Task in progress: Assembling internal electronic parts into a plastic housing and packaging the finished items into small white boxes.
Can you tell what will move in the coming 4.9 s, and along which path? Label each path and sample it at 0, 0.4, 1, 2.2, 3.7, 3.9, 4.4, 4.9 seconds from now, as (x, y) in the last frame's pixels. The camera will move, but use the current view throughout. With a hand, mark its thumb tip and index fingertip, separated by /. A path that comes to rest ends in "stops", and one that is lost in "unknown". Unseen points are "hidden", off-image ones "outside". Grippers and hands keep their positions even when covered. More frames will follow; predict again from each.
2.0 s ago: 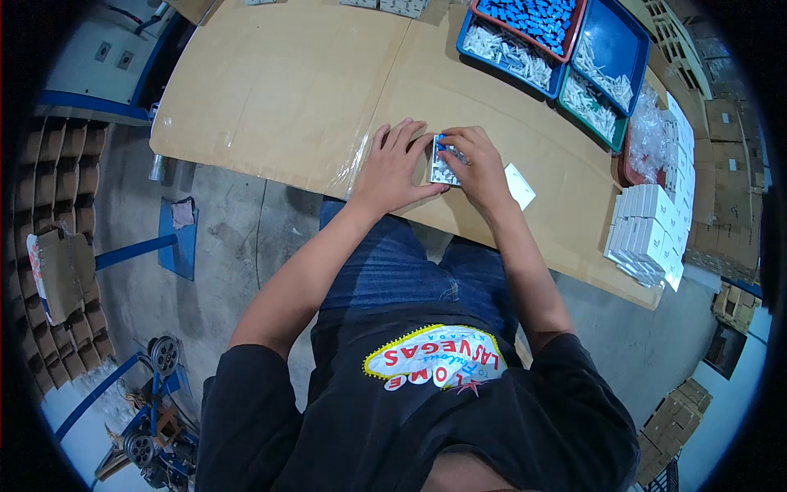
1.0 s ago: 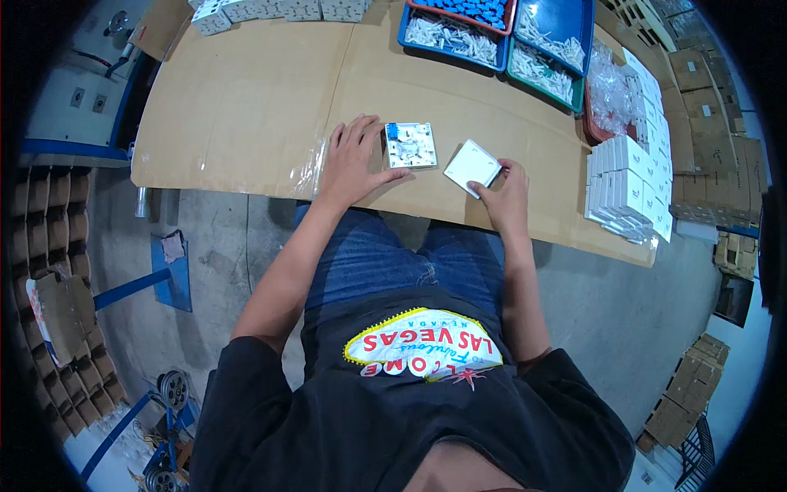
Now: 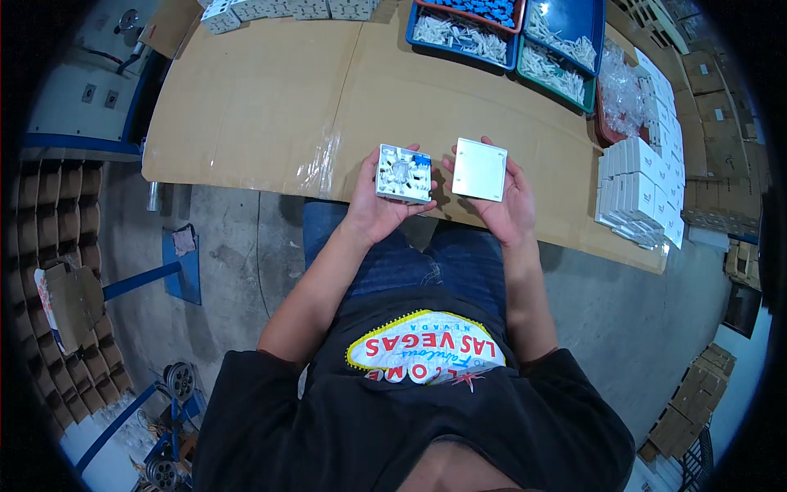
white plastic housing base with blue connector: (403, 173) (416, 180) (420, 183) (422, 184) (421, 183) (420, 181) (421, 191) (430, 190)
white square housing lid with logo: (480, 170) (488, 172) (488, 174) (440, 186) (435, 191) (429, 179) (432, 190) (450, 160)
left hand: (376, 148)/(420, 148) (391, 151)/(433, 156) (399, 153)/(441, 163) (410, 160)/(441, 166) (412, 176)/(438, 171) (400, 160)/(434, 158) (391, 153)/(446, 165) (394, 157)/(448, 170)
right hand: (508, 160)/(478, 137) (518, 158)/(486, 136) (525, 157)/(485, 137) (411, 218)/(436, 156) (422, 212)/(431, 158) (423, 208)/(429, 161) (431, 209)/(420, 164) (457, 143)/(428, 138)

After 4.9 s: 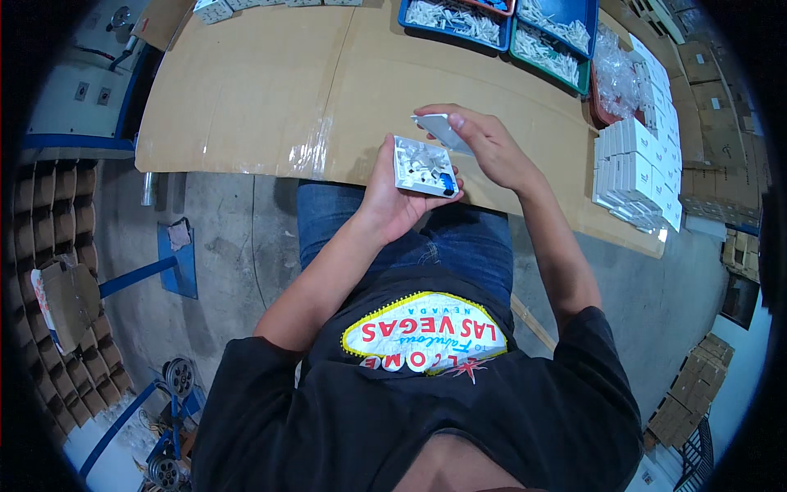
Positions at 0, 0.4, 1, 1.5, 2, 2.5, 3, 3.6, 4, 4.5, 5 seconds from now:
white plastic housing base with blue connector: (424, 167) (424, 170) (416, 179) (415, 185) (415, 174) (421, 147) (423, 151) (429, 158) (439, 142) (439, 161) (438, 151)
white square housing lid with logo: (444, 132) (419, 135) (413, 158) (415, 168) (422, 167) (432, 159) (435, 164) (426, 176) (428, 162) (437, 174) (431, 169)
left hand: (388, 135)/(443, 147) (388, 136)/(437, 140) (388, 138)/(435, 145) (395, 149)/(435, 159) (398, 140)/(432, 150) (429, 164)/(421, 135) (434, 175)/(431, 151) (422, 179)/(421, 149) (421, 166)/(405, 137) (423, 180)/(421, 144) (420, 160)/(418, 135)
right hand: (451, 117)/(422, 115) (430, 138)/(409, 129) (419, 168)/(408, 147) (417, 179)/(411, 156) (413, 176)/(422, 139) (441, 168)/(445, 141) (438, 171)/(447, 144) (443, 180)/(449, 143) (437, 168)/(440, 139) (439, 184)/(442, 153) (438, 168)/(440, 154)

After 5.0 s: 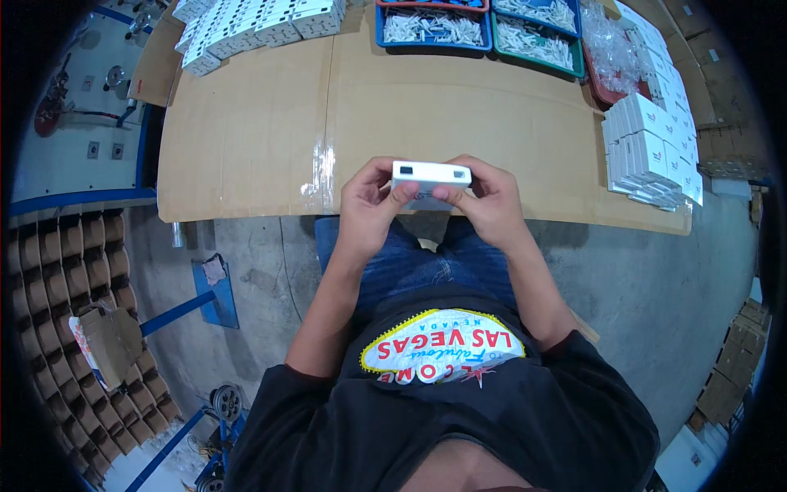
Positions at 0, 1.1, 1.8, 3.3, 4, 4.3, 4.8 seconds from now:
white plastic housing base with blue connector: (432, 175) (434, 146) outside outside stops
white square housing lid with logo: (428, 193) (440, 144) outside hidden hidden hidden hidden
left hand: (414, 187)/(409, 161) (452, 193)/(426, 159) (440, 152)/(445, 167) (452, 143)/(449, 160) (443, 139)/(440, 156) (433, 134)/(437, 151) (354, 86)/(374, 97)
right hand: (434, 191)/(435, 176) (437, 176)/(446, 133) (380, 12)/outside outside outside (321, 5)/outside (482, 171)/(478, 168)

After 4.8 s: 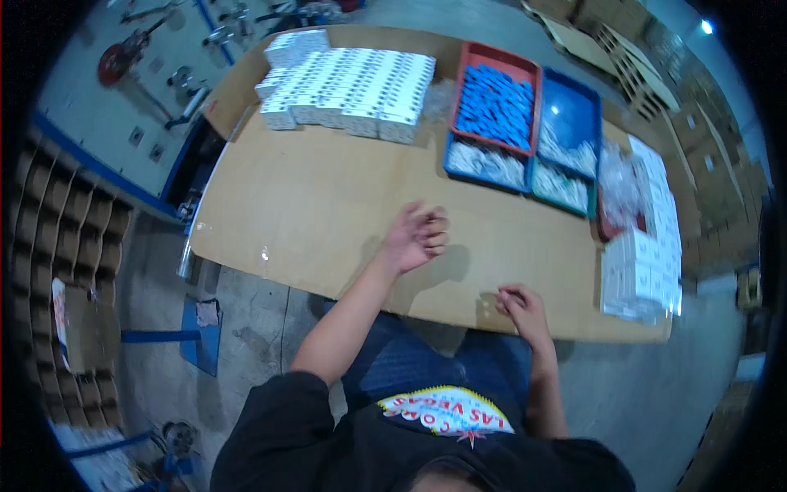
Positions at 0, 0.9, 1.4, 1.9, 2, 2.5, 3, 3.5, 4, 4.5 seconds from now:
white square plastic housing with logo cover: hidden hidden (667, 288) (688, 296) (694, 288) (657, 271) (495, 279) (479, 282) stops
left hand: (416, 207)/(432, 221) (490, 338)/(497, 325) (476, 294)/(480, 283) (477, 295)/(481, 284) (477, 294)/(480, 283) (480, 285)/(481, 269) (488, 257)/(505, 259) (473, 266)/(484, 274) (475, 270)/(487, 274) (473, 276)/(487, 275)
right hand: (500, 293)/(496, 290) (665, 280)/(667, 278) (667, 290)/(661, 297) (683, 302)/(681, 303) (689, 301)/(690, 301) (658, 290)/(666, 279) (507, 292)/(509, 265) (473, 305)/(485, 260) (486, 301)/(488, 261) (495, 304)/(486, 267)

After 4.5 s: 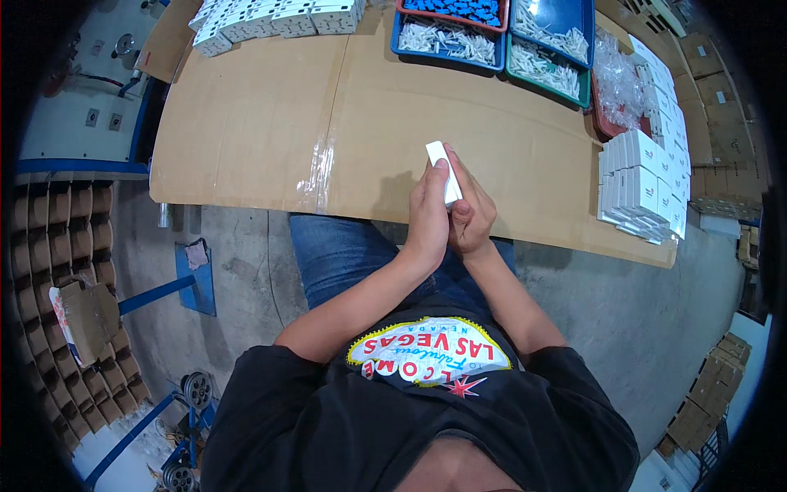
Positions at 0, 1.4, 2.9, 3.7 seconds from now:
white square plastic housing with logo cover: (444, 173) (456, 182) (451, 174) (425, 185)
left hand: (435, 164)/(456, 163) (467, 195)/(441, 132) (470, 208)/(431, 133) (433, 235)/(416, 146)
right hand: (459, 198)/(451, 153) (465, 162)/(452, 146) (472, 174)/(458, 137) (423, 186)/(431, 157)

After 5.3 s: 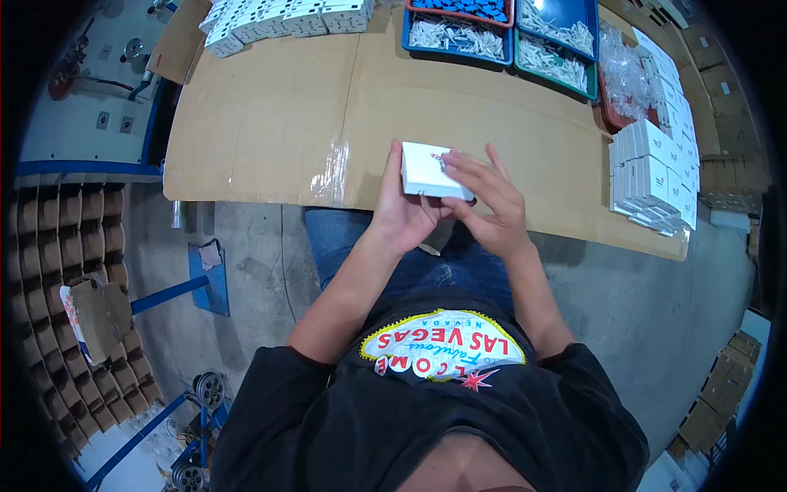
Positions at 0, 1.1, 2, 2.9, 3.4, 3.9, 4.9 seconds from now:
white square plastic housing with logo cover: (435, 172) (446, 170) (447, 170) (447, 171) (452, 177) (453, 167) (447, 164)
left hand: (387, 141)/(444, 145) (418, 155)/(454, 154) (432, 166)/(452, 160) (426, 182)/(425, 130) (451, 167)/(427, 131) (459, 169)/(436, 141) (467, 181)/(430, 135)
right hand: (447, 205)/(444, 168) (437, 193)/(451, 144) (452, 198)/(460, 146) (449, 202)/(458, 151) (469, 179)/(460, 152) (464, 179)/(462, 150) (479, 171)/(459, 148)

